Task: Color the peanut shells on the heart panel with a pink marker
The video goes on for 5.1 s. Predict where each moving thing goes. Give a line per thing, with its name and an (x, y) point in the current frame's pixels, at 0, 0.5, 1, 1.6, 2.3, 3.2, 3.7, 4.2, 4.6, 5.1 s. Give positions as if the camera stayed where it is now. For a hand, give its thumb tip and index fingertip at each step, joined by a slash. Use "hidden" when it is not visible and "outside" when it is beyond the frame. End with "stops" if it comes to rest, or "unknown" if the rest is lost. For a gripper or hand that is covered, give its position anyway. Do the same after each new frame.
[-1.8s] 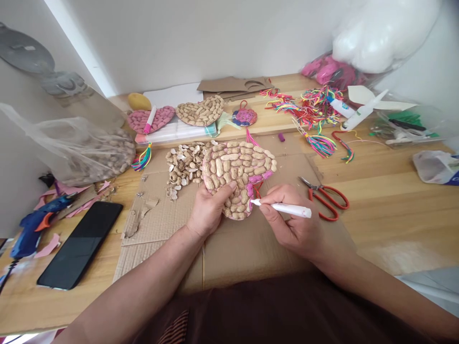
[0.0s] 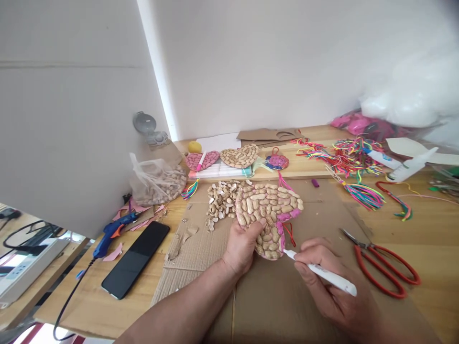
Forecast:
white-barreled pink marker: (320, 271) (319, 272) (317, 271) (319, 272) (316, 264) (323, 251) (327, 247) (326, 247) (327, 251) (324, 252)
right hand: (300, 264)/(300, 268) (299, 264)/(298, 266) (298, 266)/(298, 268) (299, 267)/(298, 267) (296, 261)/(296, 263) (306, 249)/(305, 256) (311, 242)/(312, 254) (311, 244)/(311, 254) (309, 249)/(308, 257) (307, 249)/(306, 258)

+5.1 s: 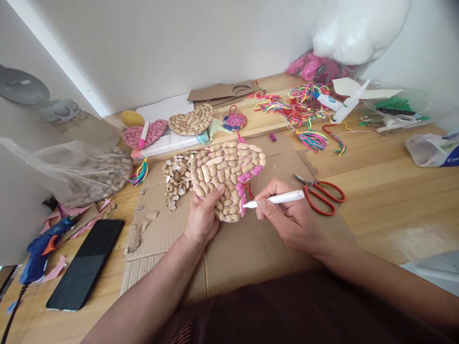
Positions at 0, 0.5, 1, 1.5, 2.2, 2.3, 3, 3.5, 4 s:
white-barreled pink marker: (274, 200) (274, 200) (276, 205) (276, 208) (275, 211) (276, 210) (277, 208) stops
right hand: (259, 202)/(260, 209) (259, 201)/(261, 209) (258, 209)/(259, 212) (258, 211)/(258, 213) (258, 215)/(257, 213) (257, 214)/(256, 214) (259, 213)/(257, 212) stops

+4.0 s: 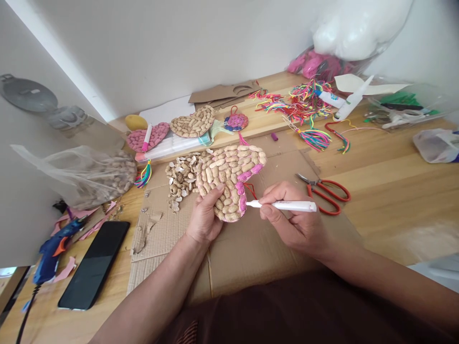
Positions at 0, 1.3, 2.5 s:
white-barreled pink marker: (281, 205) (278, 202) (279, 197)
right hand: (263, 210)/(263, 209) (262, 205)/(262, 210) (268, 198)/(257, 197)

